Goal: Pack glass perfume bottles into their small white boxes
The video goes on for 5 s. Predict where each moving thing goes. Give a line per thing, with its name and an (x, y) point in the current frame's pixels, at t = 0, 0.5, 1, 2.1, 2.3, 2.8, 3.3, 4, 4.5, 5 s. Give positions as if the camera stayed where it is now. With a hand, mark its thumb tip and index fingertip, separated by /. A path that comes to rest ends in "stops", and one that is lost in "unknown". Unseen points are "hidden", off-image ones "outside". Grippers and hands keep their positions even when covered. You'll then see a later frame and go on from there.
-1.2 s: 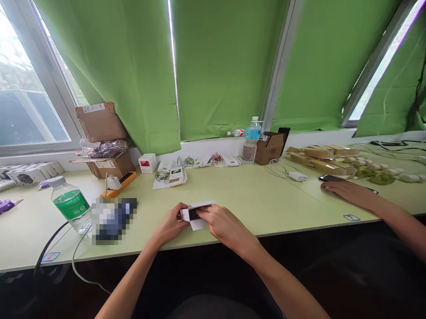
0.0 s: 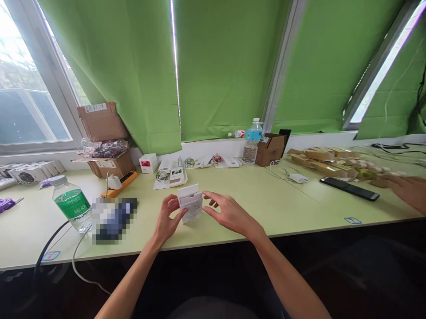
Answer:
right hand: (205, 209)/(200, 192) (205, 210)/(198, 203) (205, 211)/(197, 203) (203, 212)/(196, 201) (202, 209)/(195, 200) (203, 202)/(197, 204) (203, 204)/(201, 199) (203, 203)/(200, 188) stops

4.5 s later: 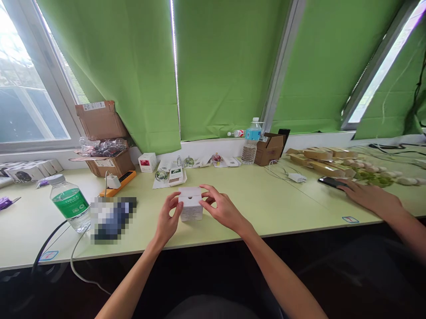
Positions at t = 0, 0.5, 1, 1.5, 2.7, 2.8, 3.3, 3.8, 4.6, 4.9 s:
right hand: (202, 203)/(199, 187) (202, 203)/(199, 188) (202, 203)/(199, 187) (203, 203)/(199, 187) (202, 203)/(200, 193) (200, 205)/(201, 195) (198, 207)/(194, 199) (199, 205)/(192, 197) stops

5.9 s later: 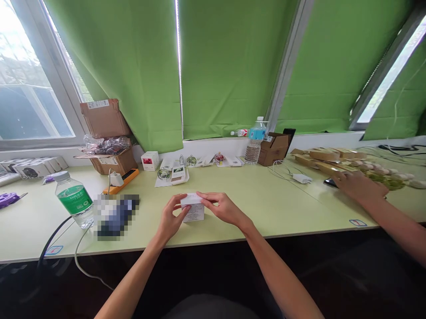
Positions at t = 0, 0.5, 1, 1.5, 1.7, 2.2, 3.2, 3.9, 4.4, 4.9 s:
left hand: (189, 207)/(188, 197) (186, 204)/(187, 197) (187, 205)/(189, 198) (186, 204)/(189, 195) (186, 203)/(189, 196) stops

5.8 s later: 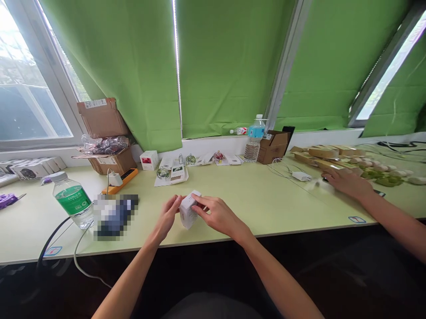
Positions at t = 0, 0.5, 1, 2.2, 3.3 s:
small white perfume box: (190, 209) (190, 210) (191, 210) (194, 208) (155, 167)
left hand: (184, 198)/(189, 205) (188, 201)/(190, 192) (190, 202)/(191, 198) (191, 213)/(190, 204) (177, 206)/(176, 209)
right hand: (194, 209)/(189, 197) (186, 221)/(187, 193) (187, 218)/(187, 193) (199, 212)/(196, 193) (156, 168)/(159, 162)

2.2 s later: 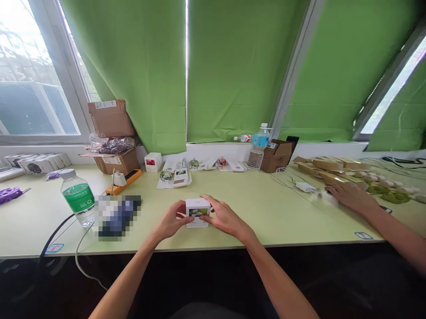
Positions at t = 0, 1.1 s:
small white perfume box: (198, 213) (160, 170)
left hand: (195, 217)/(193, 209) (179, 210)/(178, 212)
right hand: (202, 217)/(199, 198) (161, 171)/(164, 165)

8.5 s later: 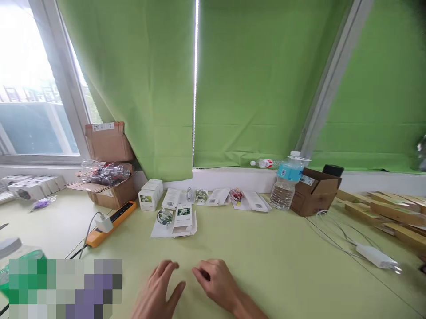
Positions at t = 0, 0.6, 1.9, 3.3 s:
round green patterned perfume bottle: (164, 216) (164, 216) (194, 228) (199, 230)
stack of flat white cartons with green picture: (179, 222) (180, 221) (212, 233) (219, 233)
left hand: (183, 273)/(181, 259) (183, 253)/(170, 236) (223, 281)/(208, 254) (201, 241)/(197, 223)
right hand: (195, 269)/(203, 281) (201, 265)/(209, 279) (217, 244)/(221, 256) (209, 251)/(207, 250)

